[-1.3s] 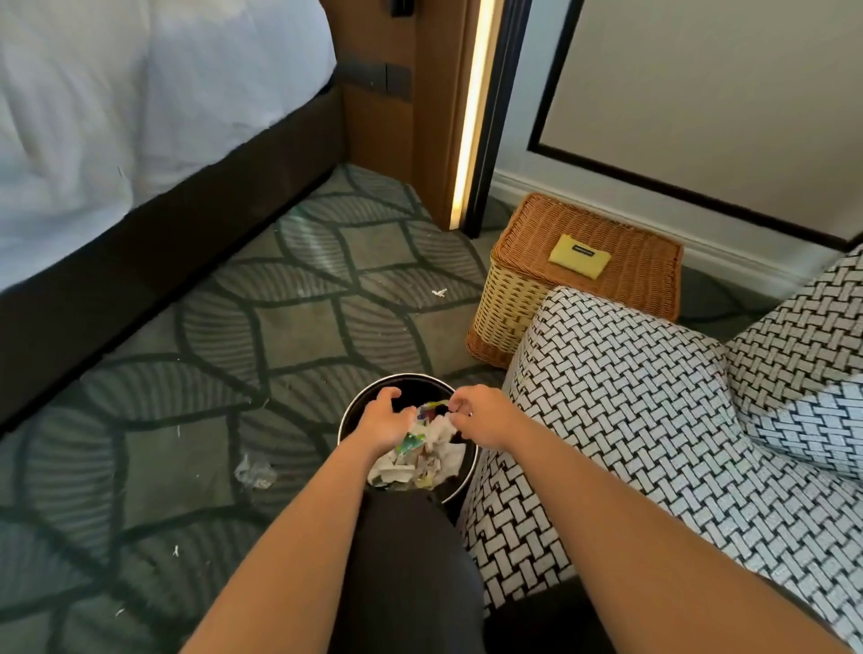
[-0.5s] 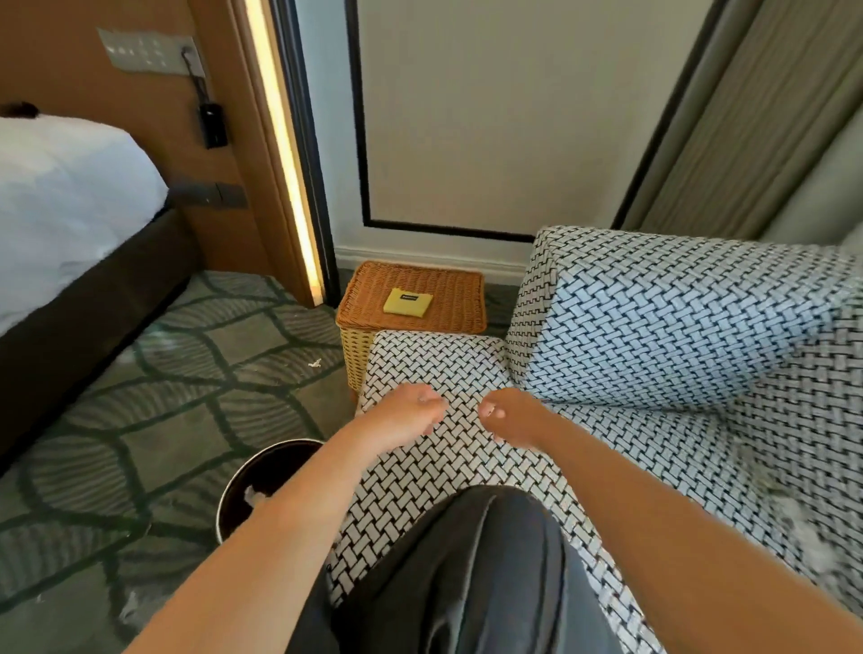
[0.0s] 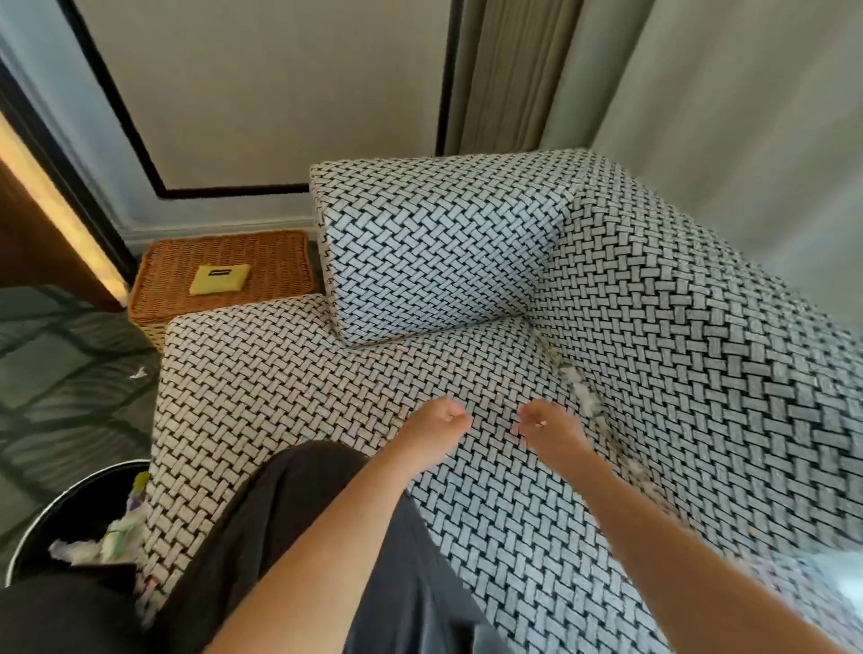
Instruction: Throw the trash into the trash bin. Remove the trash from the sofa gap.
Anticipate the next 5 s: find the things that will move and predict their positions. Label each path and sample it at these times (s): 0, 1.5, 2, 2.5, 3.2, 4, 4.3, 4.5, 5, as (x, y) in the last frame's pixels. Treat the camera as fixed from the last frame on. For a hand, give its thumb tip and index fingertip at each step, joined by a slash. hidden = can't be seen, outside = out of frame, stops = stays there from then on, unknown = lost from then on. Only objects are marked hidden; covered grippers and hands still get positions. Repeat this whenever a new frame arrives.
bunch of paper scraps and wrappers: (583, 394) (509, 450) (502, 453) (506, 458) (497, 453) (487, 449) (479, 440) (473, 431) (475, 431)
left hand: (473, 411)/(472, 409) (511, 440)/(520, 439) (501, 439)/(516, 457) (507, 452)/(518, 472) (476, 425)/(501, 434) (477, 416)/(508, 440) (473, 422)/(487, 434) stops
right hand: (525, 418)/(518, 413) (510, 457)/(500, 453) (586, 412)/(601, 395) (585, 407)/(583, 407) (486, 440)/(477, 436) (488, 443)/(486, 444) (536, 401)/(529, 393) (567, 394)/(581, 373) (563, 378)/(581, 381)

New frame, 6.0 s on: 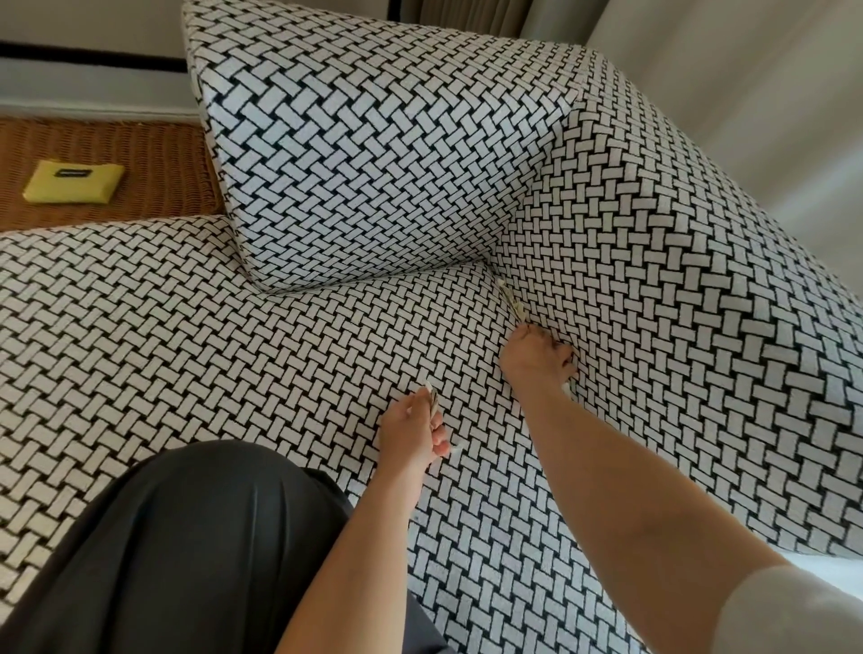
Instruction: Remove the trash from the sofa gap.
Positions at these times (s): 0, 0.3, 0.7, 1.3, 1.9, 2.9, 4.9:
bunch of paper scraps and wrappers: (431, 402) (432, 400) (433, 401) (430, 418) hidden (346, 397) outside
left hand: (425, 391)/(441, 406) (426, 389)/(443, 406) (428, 388)/(439, 409) (426, 399)/(440, 421) (387, 441)/(401, 432) (357, 398)/(370, 416) outside
right hand: (528, 329)/(534, 338) (531, 335)/(537, 338) (531, 332)/(528, 335) (454, 369)/(460, 389) (399, 381)/(401, 415) (424, 385)/(424, 370) outside

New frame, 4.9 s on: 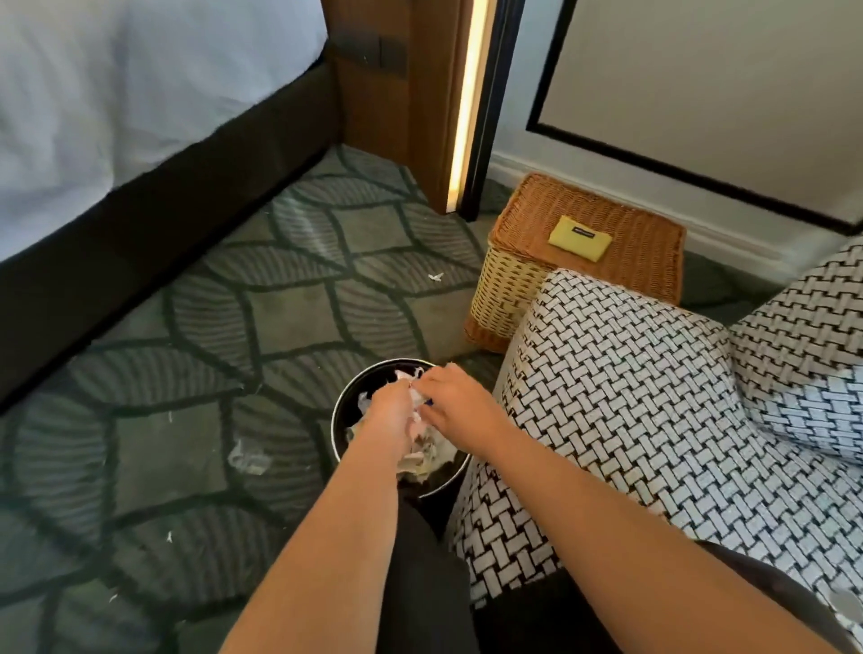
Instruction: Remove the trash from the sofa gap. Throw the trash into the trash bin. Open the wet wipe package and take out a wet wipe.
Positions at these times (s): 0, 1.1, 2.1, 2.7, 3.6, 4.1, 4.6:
yellow zip pouch with black label: (580, 239) (580, 239) (576, 240) (592, 226) outside outside hidden
left hand: (411, 380)/(418, 385) (476, 285)/(481, 297) (566, 240)/(539, 240) (573, 217)/(554, 212) outside unknown
right hand: (418, 402)/(408, 379) (522, 269)/(521, 274) (582, 246)/(590, 239) (595, 242)/(600, 220) outside unknown

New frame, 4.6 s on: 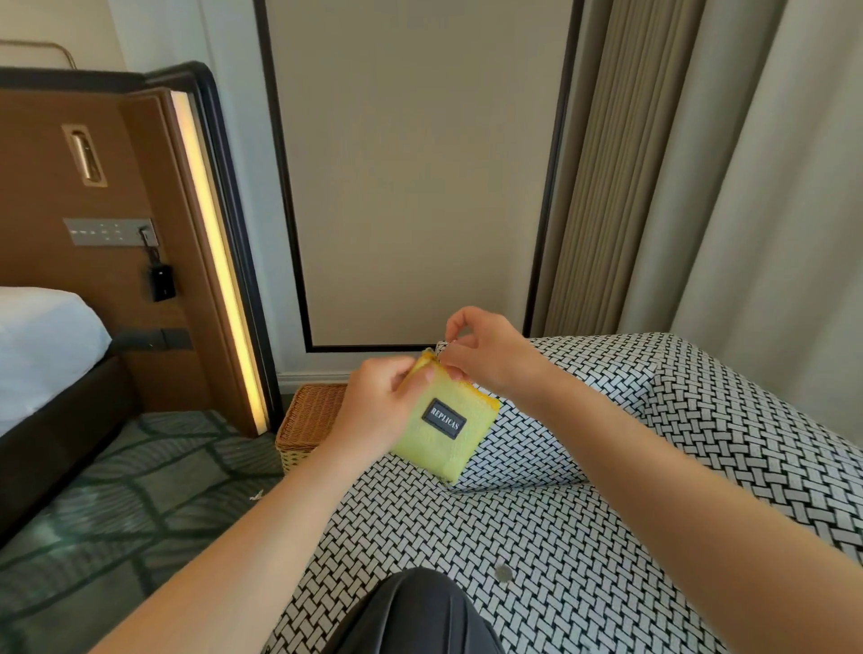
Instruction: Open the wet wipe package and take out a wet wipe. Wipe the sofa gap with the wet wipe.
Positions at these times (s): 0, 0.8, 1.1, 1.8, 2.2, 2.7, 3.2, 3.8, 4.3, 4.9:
yellow zip pouch with black label: (444, 421) (469, 438) (430, 419) (434, 461) (432, 515) (452, 519) (453, 514) (452, 514) (453, 504) (479, 515)
silver coin: (503, 573) (503, 573) (503, 573) (503, 573) (503, 573) (503, 573) (506, 568) (474, 468) hidden hidden
left hand: (438, 362)/(447, 383) (452, 376)/(447, 411) (392, 359)/(405, 394) (405, 431)/(418, 447) (432, 467)/(434, 487) (447, 481)/(455, 497) (446, 478)/(444, 499) (446, 474)/(445, 496) (440, 477)/(459, 500) (481, 508)/(488, 508)
right hand: (444, 356)/(446, 346) (464, 372)/(466, 363) (497, 384)/(495, 381) (466, 435)/(461, 455) (446, 514)/(422, 486) (486, 479)/(472, 490) (503, 566)/(503, 566) (476, 458)/(471, 460) (465, 485)/(464, 486) (469, 464)/(466, 460)

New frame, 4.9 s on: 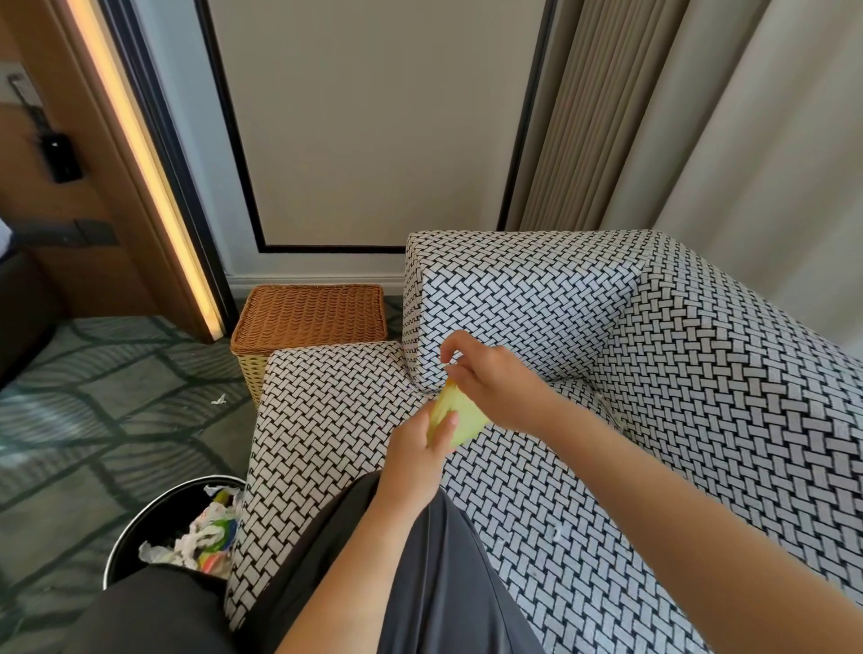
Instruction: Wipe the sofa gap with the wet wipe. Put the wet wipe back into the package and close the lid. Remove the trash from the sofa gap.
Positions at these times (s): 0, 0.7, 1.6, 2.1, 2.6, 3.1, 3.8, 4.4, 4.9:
yellow zip pouch with black label: (460, 415) (470, 441) (375, 389) (355, 373) (303, 344) (312, 317) (312, 325) stops
left hand: (460, 408)/(466, 408) (443, 407)/(455, 418) (365, 379)/(376, 374) (334, 385)/(317, 382) (280, 347)/(280, 347) (294, 322)/(299, 317) (295, 366)/(280, 348) (376, 411)/(373, 412) (552, 499)/(544, 502)
right hand: (448, 363)/(444, 359) (459, 387)/(437, 380) (358, 408)/(367, 371) (360, 367)/(360, 360) (311, 339)/(316, 337) (322, 321)/(323, 317) (319, 352)/(325, 340) (462, 469)/(443, 431) (631, 530)/(629, 502)

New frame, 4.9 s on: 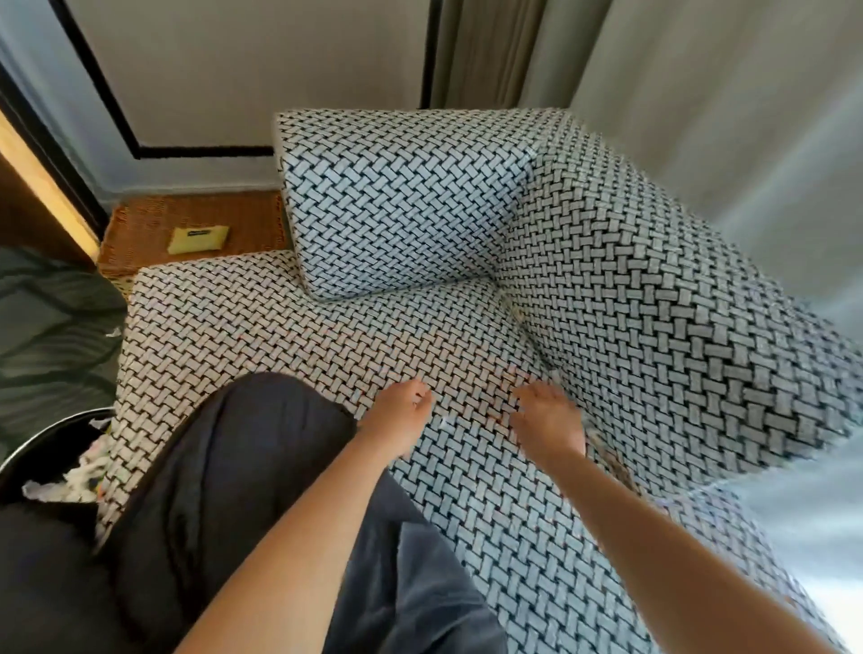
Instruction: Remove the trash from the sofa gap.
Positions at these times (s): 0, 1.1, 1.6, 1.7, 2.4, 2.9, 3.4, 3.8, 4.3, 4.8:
small wad of white paper scraps: hidden hidden (480, 448) (478, 448) (465, 442) (462, 443) (475, 453) (465, 455) stops
left hand: (435, 391)/(432, 395) (470, 440)/(472, 424) (474, 439)/(480, 420) (469, 436)/(476, 418) (465, 453)/(466, 436) (466, 440)/(472, 448) (469, 419)/(504, 448) (465, 430)/(476, 445) (463, 428)/(474, 450) (457, 429)/(469, 449)
right hand: (514, 410)/(517, 387) (582, 423)/(579, 424) (486, 443)/(477, 450) (470, 449)/(462, 450) (607, 452)/(594, 433) (582, 420)/(572, 419) (466, 455)/(464, 448) (595, 431)/(578, 414) (589, 427)/(576, 406) (587, 428)/(580, 415)

